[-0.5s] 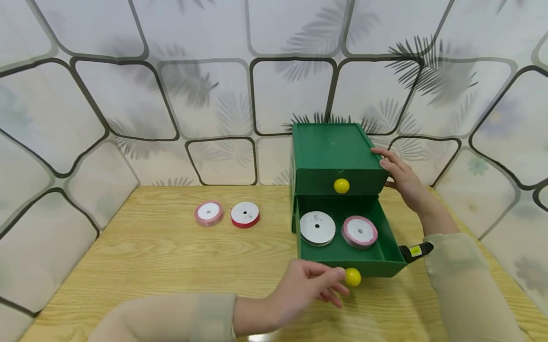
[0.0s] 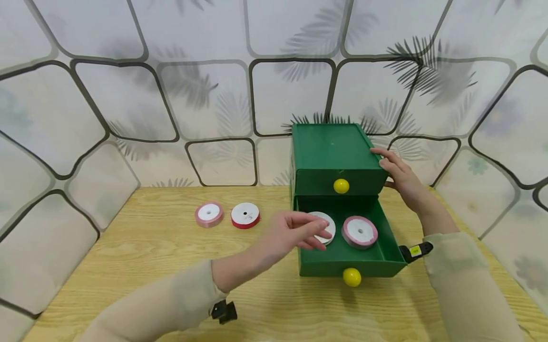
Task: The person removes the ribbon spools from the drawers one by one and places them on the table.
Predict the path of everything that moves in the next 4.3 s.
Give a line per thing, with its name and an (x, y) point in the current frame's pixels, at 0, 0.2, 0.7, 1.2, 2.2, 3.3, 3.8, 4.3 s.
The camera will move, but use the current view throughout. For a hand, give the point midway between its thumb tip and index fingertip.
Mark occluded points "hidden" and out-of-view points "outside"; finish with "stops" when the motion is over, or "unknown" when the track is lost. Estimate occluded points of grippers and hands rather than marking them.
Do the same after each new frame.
white ribbon spool: (320, 227) (320, 227) (320, 227) (320, 227) (323, 230) (327, 224) (321, 215) (288, 209)
left hand: (327, 226) (321, 214) (325, 223) (327, 227) (327, 232) (330, 226) (325, 215) (292, 209)

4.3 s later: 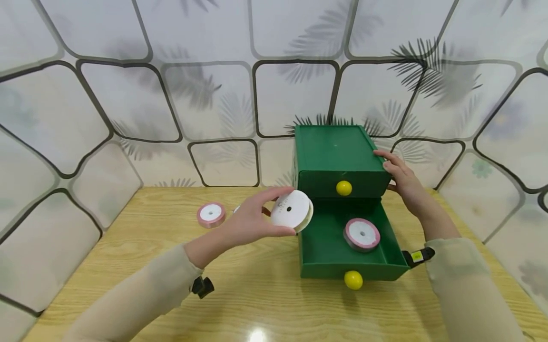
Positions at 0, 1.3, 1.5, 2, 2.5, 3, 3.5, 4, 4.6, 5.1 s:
white ribbon spool: (291, 211) (206, 243) (203, 244) stops
left hand: (295, 210) (209, 241) (206, 241) (205, 241) (205, 242) (216, 229) (255, 222) (308, 218) (351, 229) (366, 230)

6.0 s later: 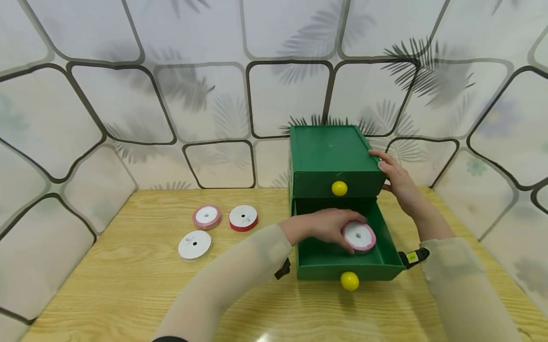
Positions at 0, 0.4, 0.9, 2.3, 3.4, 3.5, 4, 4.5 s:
pink ribbon spool: (359, 236) (357, 236) (359, 229) (296, 216) (242, 227) (241, 229) (240, 240) (241, 244)
left hand: (360, 236) (359, 236) (361, 228) (297, 215) (244, 226) (243, 229) (241, 240) (242, 243)

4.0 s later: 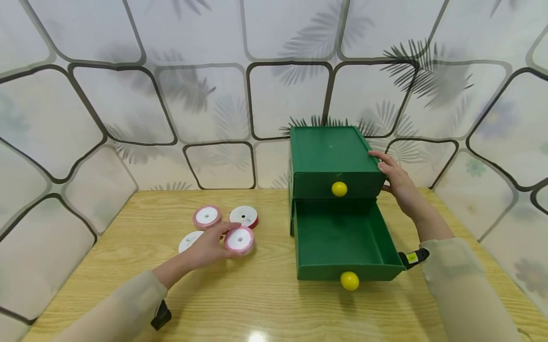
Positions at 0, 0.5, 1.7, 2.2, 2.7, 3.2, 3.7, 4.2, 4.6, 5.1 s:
green middle drawer with yellow knob: (347, 260) (347, 260) (347, 260) (347, 260) (347, 260) (347, 260) (347, 260) (347, 259) (346, 253) (343, 237)
left hand: (241, 240) (242, 243) (260, 240) (288, 274) (307, 294) (332, 300) (352, 294) (355, 283) (356, 273) (352, 252)

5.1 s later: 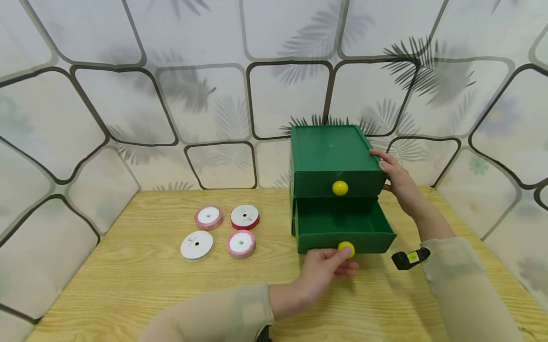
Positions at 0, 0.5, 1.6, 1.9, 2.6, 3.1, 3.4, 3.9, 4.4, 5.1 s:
green middle drawer with yellow knob: (344, 237) (339, 221) (336, 206) stops
green bottom drawer with yellow knob: hidden hidden (342, 228) (342, 228) (342, 228) (337, 228) (334, 234) (336, 252) (340, 270) (343, 275)
white ribbon spool: hidden hidden hidden hidden hidden hidden hidden (308, 227) (311, 242) (313, 245)
left hand: (353, 251) (346, 232) (340, 218) (335, 231) (333, 235) (333, 235) (334, 245) (340, 268) (346, 292) (346, 304)

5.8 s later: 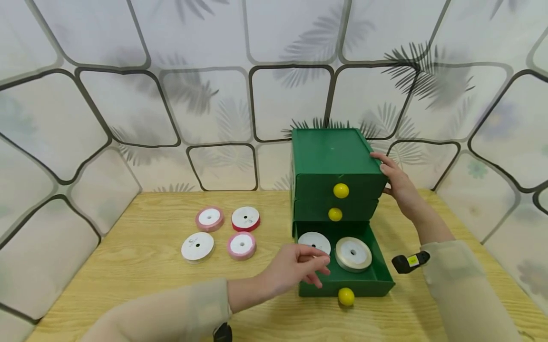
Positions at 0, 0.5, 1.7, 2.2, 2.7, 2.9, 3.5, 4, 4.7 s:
white ribbon spool: (314, 244) (314, 244) (318, 251) (319, 255) (320, 255) (320, 254) (316, 247) (297, 238) (228, 259)
left hand: (329, 260) (325, 247) (323, 253) (322, 256) (324, 257) (324, 255) (321, 247) (302, 239) (234, 257)

